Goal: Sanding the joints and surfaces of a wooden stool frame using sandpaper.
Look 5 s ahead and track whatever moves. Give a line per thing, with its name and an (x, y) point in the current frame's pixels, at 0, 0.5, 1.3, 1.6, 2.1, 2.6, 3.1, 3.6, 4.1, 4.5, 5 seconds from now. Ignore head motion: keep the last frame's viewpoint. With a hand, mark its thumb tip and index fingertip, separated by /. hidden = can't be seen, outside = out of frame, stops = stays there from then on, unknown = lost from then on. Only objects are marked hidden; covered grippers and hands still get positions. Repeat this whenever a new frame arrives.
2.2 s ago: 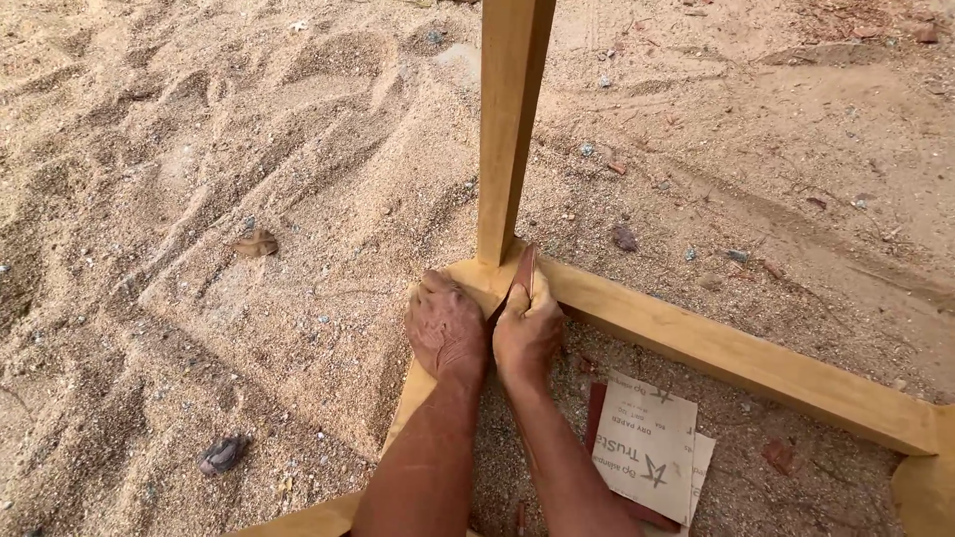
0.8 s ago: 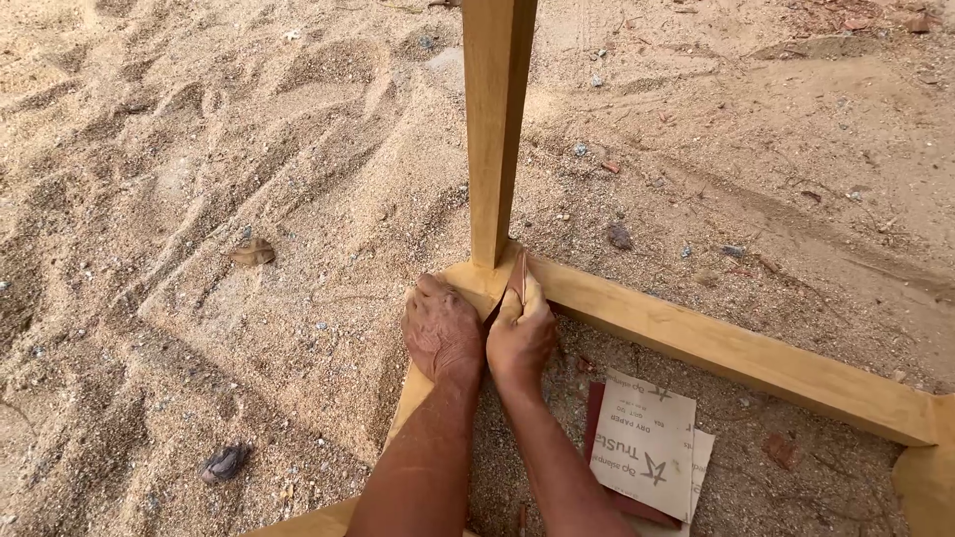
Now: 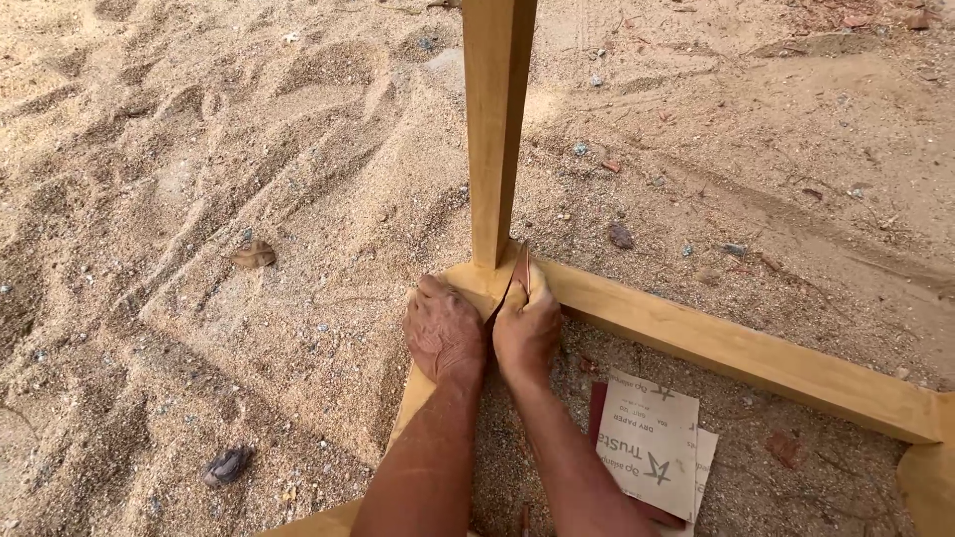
small folded red-brown sandpaper piece: (521, 270) (531, 240) (528, 245) (537, 244) (515, 289) (520, 276) (531, 241) (515, 292) (521, 275) (523, 269) (533, 242)
right hand: (523, 285)/(531, 268) (529, 254)/(538, 236) (525, 268)/(533, 252) (535, 261)/(535, 248) (516, 299)/(528, 274) (518, 293)/(530, 272) (531, 266)/(530, 254) (514, 309)/(520, 290) (520, 288)/(529, 269) (526, 280)/(533, 259) (531, 269)/(539, 251)

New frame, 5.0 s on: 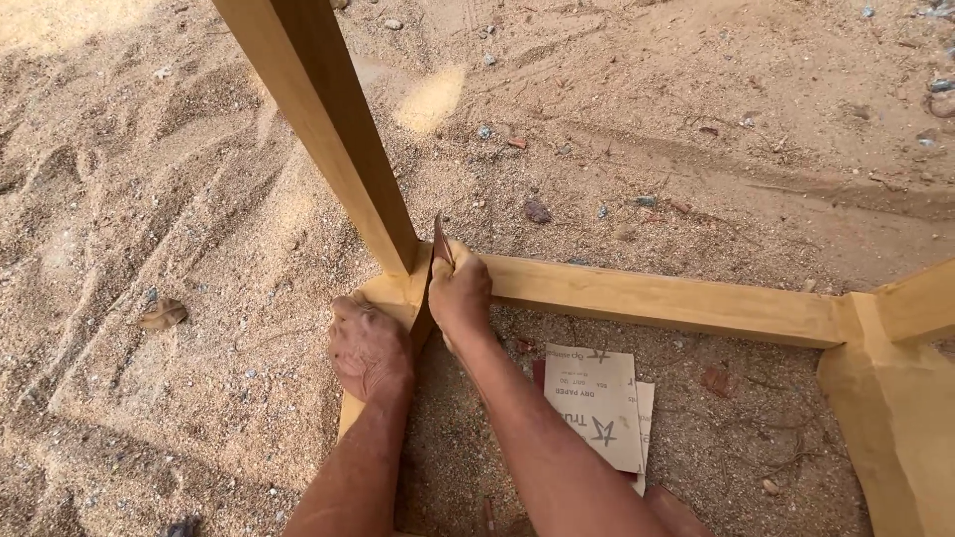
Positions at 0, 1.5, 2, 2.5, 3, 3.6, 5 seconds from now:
small folded red-brown sandpaper piece: (440, 242) (437, 233) (426, 270) (426, 262) (435, 230) (425, 271) (421, 254)
right hand: (442, 269)/(449, 248) (429, 250)/(436, 230) (419, 291)/(433, 261) (423, 278)/(430, 250) (430, 251)/(436, 227) (419, 280)/(426, 253) (416, 276)/(419, 249)

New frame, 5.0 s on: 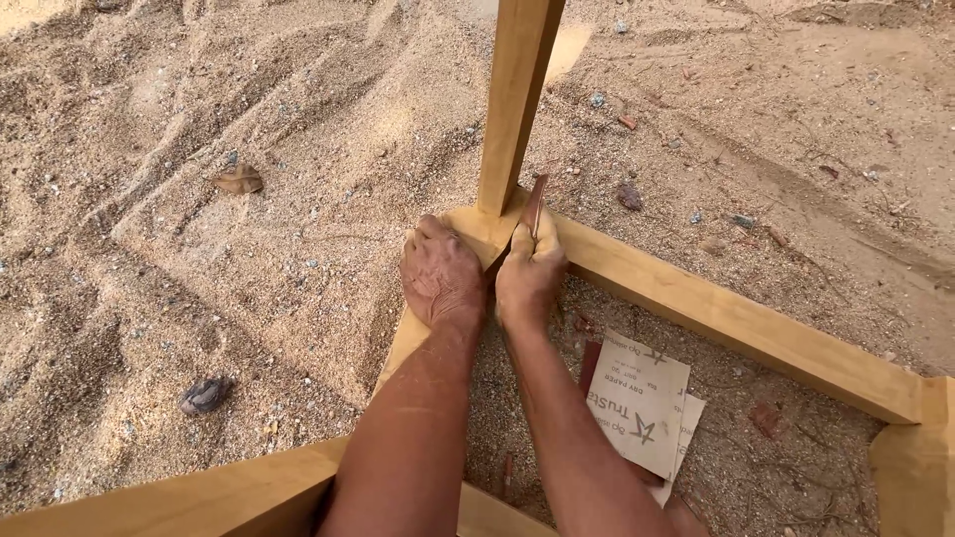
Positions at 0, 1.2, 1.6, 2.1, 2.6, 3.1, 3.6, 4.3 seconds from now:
small folded red-brown sandpaper piece: (533, 206) (525, 220) (529, 218) (543, 183) (542, 180) (525, 223) (692, 241) (754, 392)
right hand: (521, 226)/(530, 200) (518, 236)/(533, 210) (520, 231)/(527, 203) (533, 203)/(541, 186) (528, 204)/(530, 181) (519, 243)/(530, 215) (686, 260)/(693, 236) (779, 433)/(750, 391)

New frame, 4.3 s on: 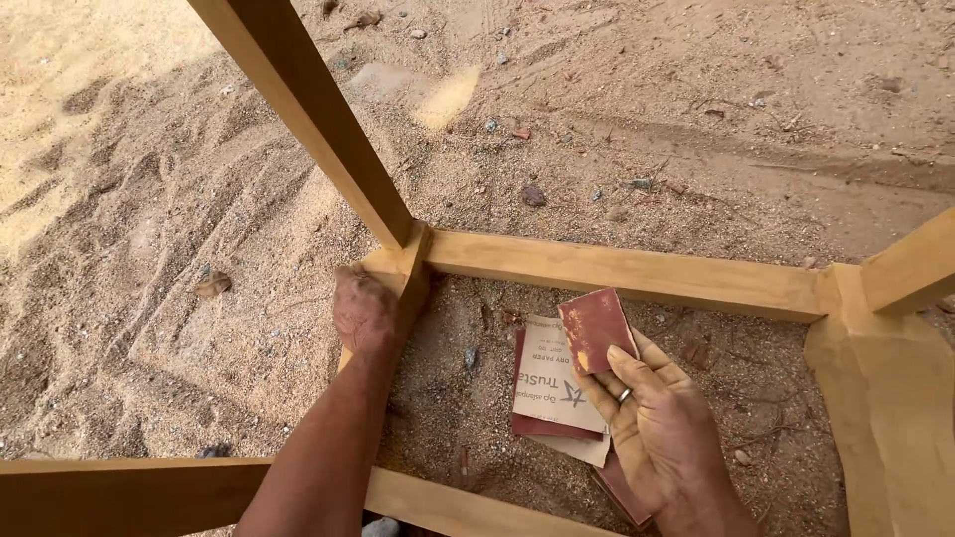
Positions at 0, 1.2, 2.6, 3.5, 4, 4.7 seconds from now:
small folded red-brown sandpaper piece: (598, 330) (610, 324) (625, 333) (505, 216) (461, 216) hidden
left hand: (363, 272)/(358, 280) (430, 344)/(428, 275) (420, 279)/(362, 265) (382, 269)/(342, 286) (375, 270)/(348, 287) (373, 270)/(351, 289)
right hand: (617, 356)/(604, 330) (632, 346)/(621, 326) (645, 340)/(638, 331) (517, 224)/(525, 202) (464, 220)/(477, 207) (469, 251)/(437, 225)

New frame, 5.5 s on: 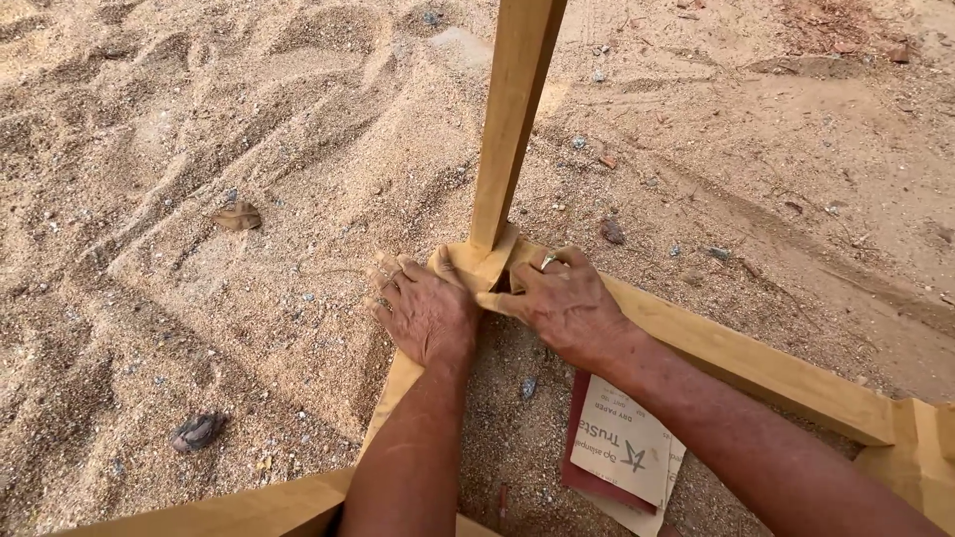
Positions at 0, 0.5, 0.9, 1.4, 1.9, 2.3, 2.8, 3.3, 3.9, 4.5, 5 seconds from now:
small folded red-brown sandpaper piece: hidden hidden hidden hidden (532, 283) (511, 300) (519, 278) (508, 287) (506, 288) (503, 285) (515, 263)
right hand: (525, 302)/(485, 303) (518, 269)/(494, 255) (540, 266)/(494, 253) (528, 267)/(500, 256) (545, 277)/(519, 256) (527, 310)/(499, 306) (505, 270)/(513, 266) (500, 276)/(513, 279) (495, 275)/(512, 284) (492, 275)/(509, 279) (500, 259)/(513, 263)

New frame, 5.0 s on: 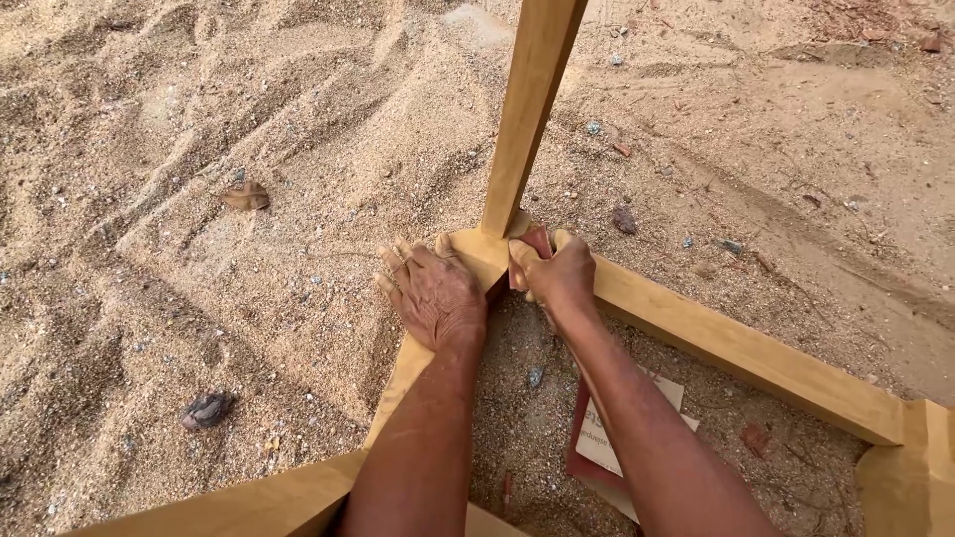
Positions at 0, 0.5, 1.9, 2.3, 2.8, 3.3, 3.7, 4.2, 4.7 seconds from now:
small folded red-brown sandpaper piece: (530, 254) (533, 246) (533, 258) (536, 245) (528, 253) (519, 280) (525, 262) (520, 280) (524, 268)
right hand: (514, 249)/(527, 253) (514, 247)/(529, 246) (514, 265)/(530, 244) (518, 252)/(534, 241) (511, 252)/(524, 251) (506, 268)/(522, 277) (508, 252)/(518, 250) (506, 269)/(523, 270) (507, 257)/(518, 260)

